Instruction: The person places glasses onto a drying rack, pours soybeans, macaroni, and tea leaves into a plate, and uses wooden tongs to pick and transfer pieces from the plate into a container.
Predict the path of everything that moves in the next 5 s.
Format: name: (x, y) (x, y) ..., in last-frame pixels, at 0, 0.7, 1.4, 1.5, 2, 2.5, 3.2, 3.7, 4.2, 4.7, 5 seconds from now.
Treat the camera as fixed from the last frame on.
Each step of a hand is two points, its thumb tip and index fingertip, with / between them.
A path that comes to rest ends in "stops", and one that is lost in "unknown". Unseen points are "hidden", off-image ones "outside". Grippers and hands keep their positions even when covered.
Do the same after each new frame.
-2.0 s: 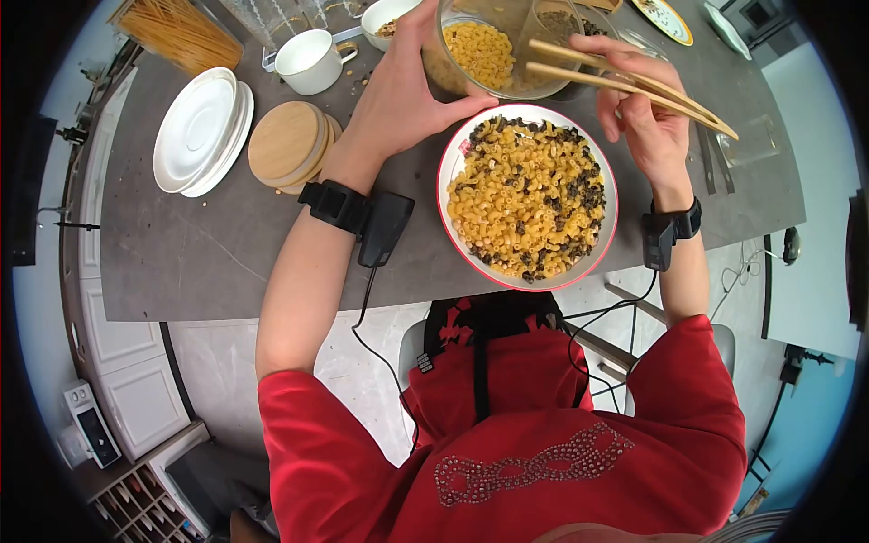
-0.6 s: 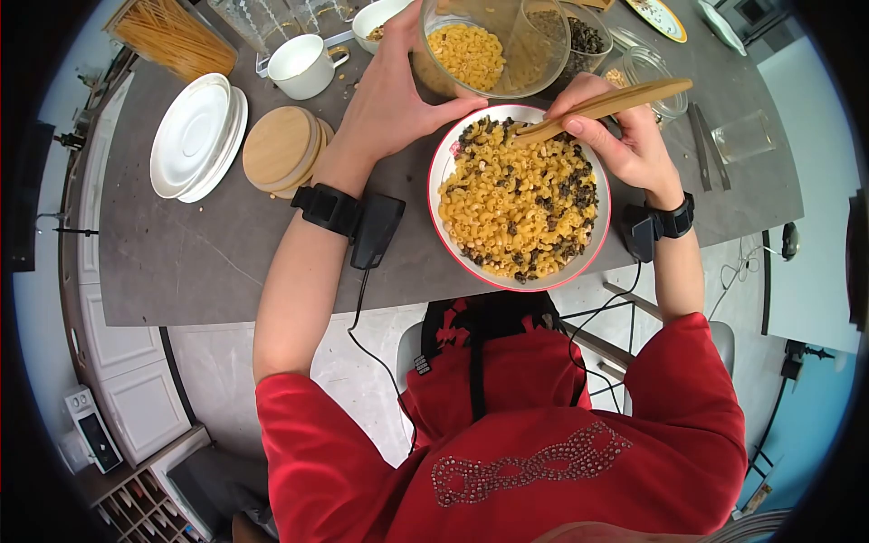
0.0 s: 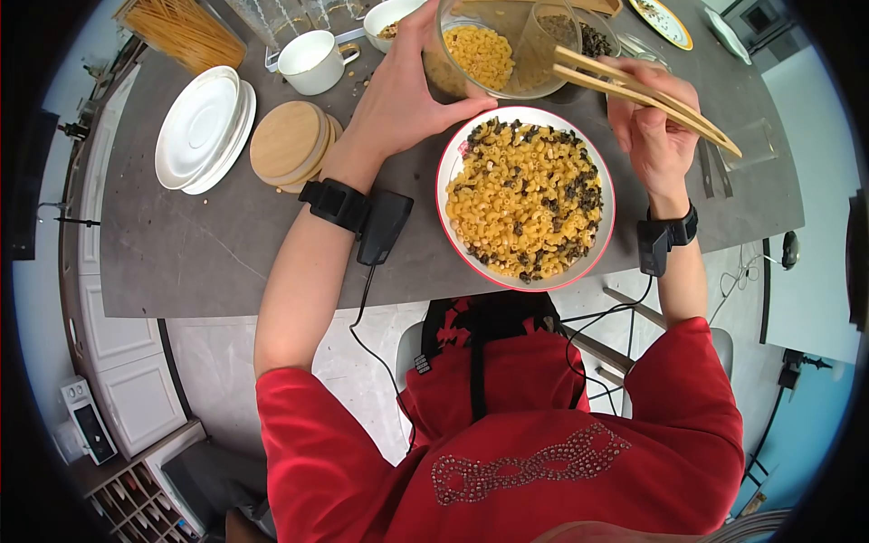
wooden tongs: (646, 94) (603, 129) (636, 88) (653, 100) (609, 128) (607, 125) (595, 124) (639, 91) (610, 130) (592, 126) (601, 126)
right hand: (657, 113)/(626, 72) (565, 144)/(559, 133) (643, 99)/(615, 68) (655, 105)/(625, 74) (571, 147)/(563, 132) (570, 141)/(566, 131) (560, 139)/(553, 129) (651, 115)/(619, 67) (572, 144)/(565, 126) (556, 147)/(546, 134) (562, 144)/(552, 131)

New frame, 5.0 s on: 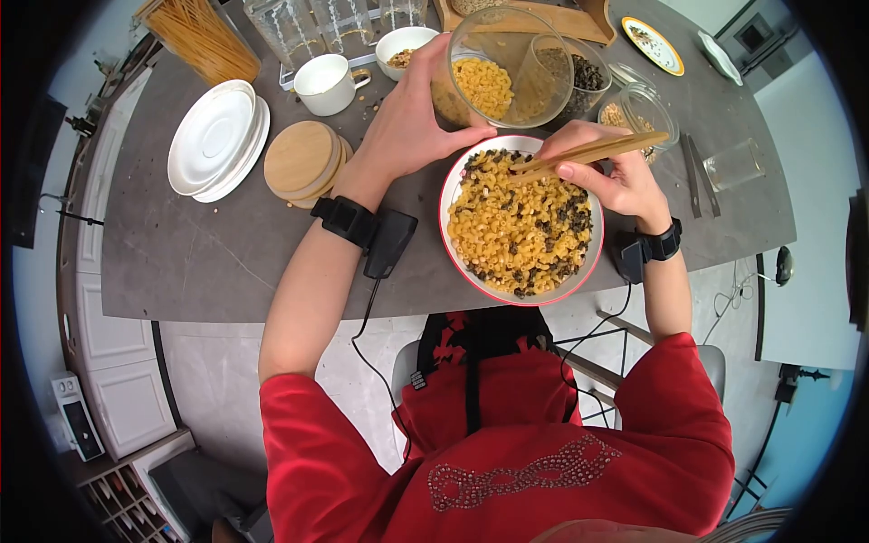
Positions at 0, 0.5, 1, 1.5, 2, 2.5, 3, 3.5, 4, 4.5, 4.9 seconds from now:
wooden tongs: (591, 152) (580, 162) (578, 159) (619, 139) (628, 134) (585, 162) (581, 151) (625, 106) (595, 150) (577, 157) (577, 146)
right hand: (555, 170)/(546, 158) (551, 182)/(539, 169) (546, 178)/(533, 164) (589, 157)/(574, 141) (615, 143)/(596, 110) (554, 180)/(543, 169) (552, 173)/(540, 161) (629, 124)/(611, 88) (562, 166)/(552, 153) (547, 175)/(532, 163) (549, 168)/(537, 159)

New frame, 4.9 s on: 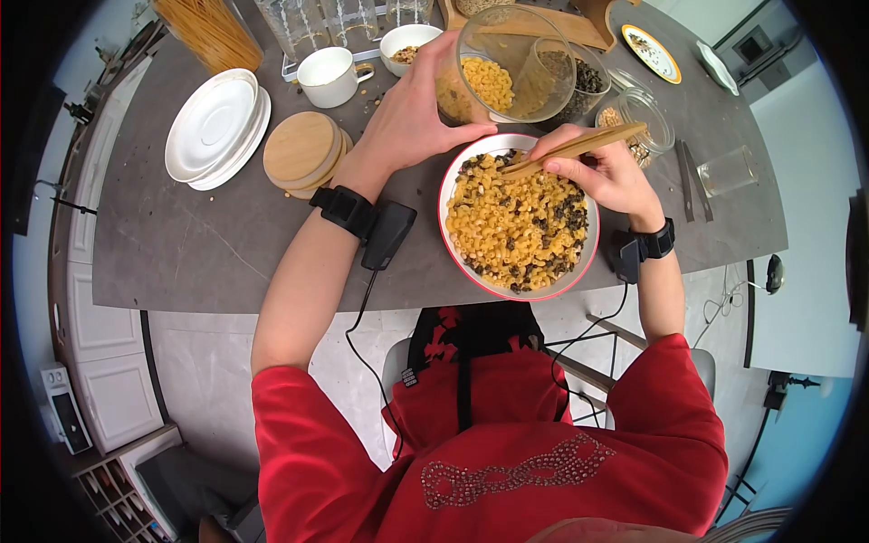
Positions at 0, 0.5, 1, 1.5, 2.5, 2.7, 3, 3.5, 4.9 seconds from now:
wooden tongs: (576, 147) (628, 105) (570, 159) (565, 152) (573, 158) (566, 154) (569, 153) (573, 163) (571, 166)
right hand: (547, 166)/(537, 158) (636, 113)/(614, 85) (541, 177)/(529, 157) (538, 167)/(527, 153) (545, 174)/(533, 159) (537, 171)/(528, 157) (537, 171)/(527, 157) (543, 185)/(532, 171) (543, 182)/(529, 169)

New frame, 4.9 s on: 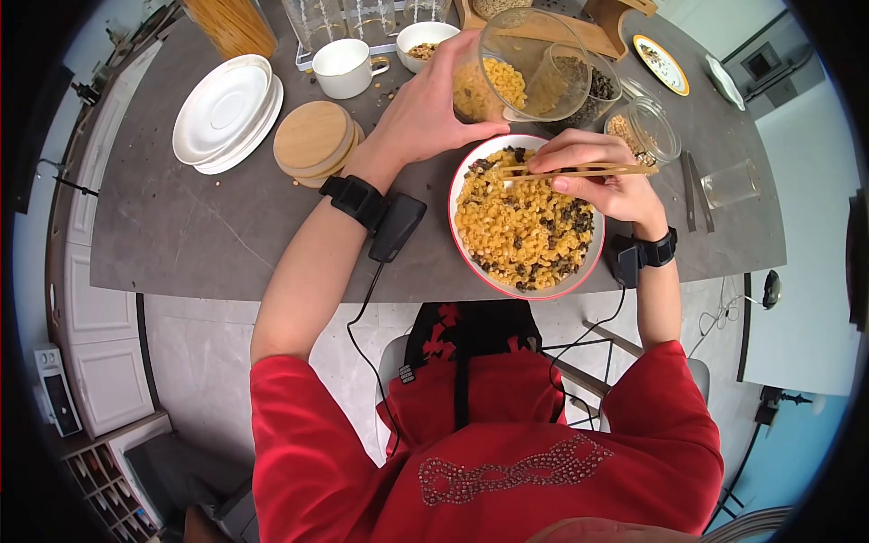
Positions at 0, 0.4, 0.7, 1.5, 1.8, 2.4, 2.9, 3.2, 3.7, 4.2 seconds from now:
wooden tongs: (581, 170) (577, 164) (576, 162) (639, 138) (628, 139) (579, 162) (597, 154) (641, 124) (587, 167) (580, 165)
right hand: (553, 183)/(540, 170) (552, 180)/(539, 167) (551, 177)/(539, 164) (610, 157)/(602, 129) (617, 158)/(604, 124) (555, 178)/(542, 168) (569, 167)/(557, 157) (632, 135)/(625, 102) (557, 179)/(545, 159) (555, 176)/(543, 159)

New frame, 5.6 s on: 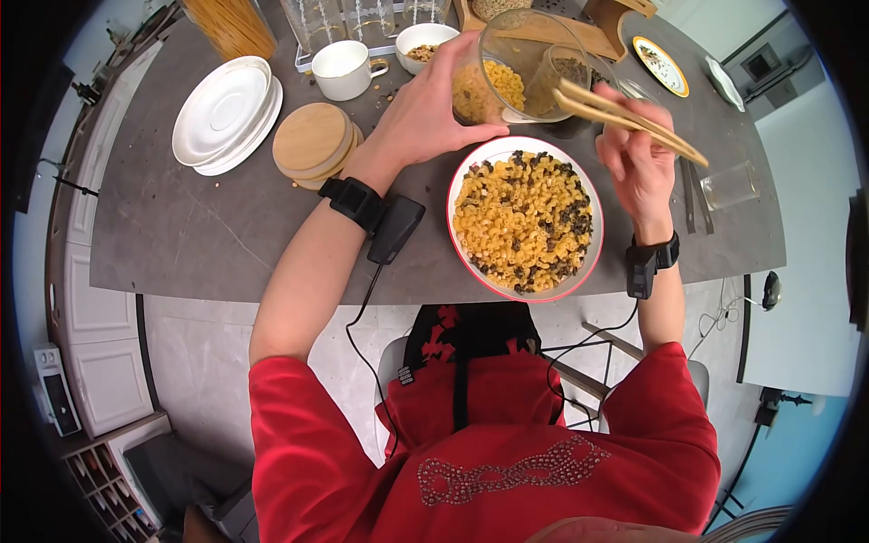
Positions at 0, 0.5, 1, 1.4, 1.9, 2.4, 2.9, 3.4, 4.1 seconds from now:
wooden tongs: (631, 119) (574, 169) (570, 167) (603, 151) (640, 139) (580, 175) (597, 156) (631, 146) (583, 171)
right hand: (644, 140)/(620, 103) (551, 186)/(539, 169) (544, 187)/(533, 175) (580, 161)/(568, 143) (640, 156)/(619, 117) (550, 193)/(538, 176) (566, 168)/(553, 153) (630, 167)/(612, 122) (555, 188)/(544, 173)

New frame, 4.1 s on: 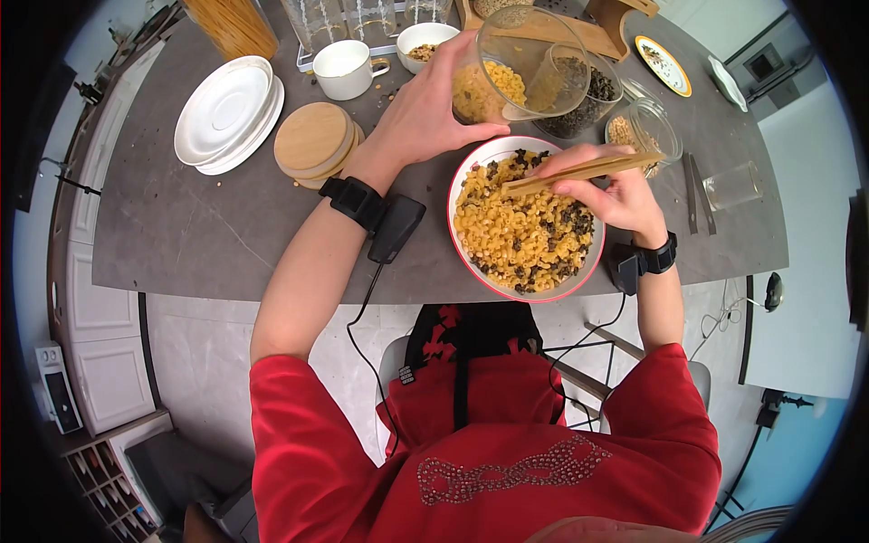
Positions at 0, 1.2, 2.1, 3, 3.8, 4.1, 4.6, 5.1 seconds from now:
wooden tongs: (584, 171) (574, 185) (632, 126) (568, 178) (643, 134) (631, 144) (577, 181) (569, 181)
right hand: (555, 188)/(544, 173) (547, 204)/(534, 187) (627, 140)/(617, 105) (544, 197)/(530, 181) (629, 150)/(614, 128) (624, 159)/(606, 125) (553, 200)/(540, 189) (545, 198)/(531, 182)

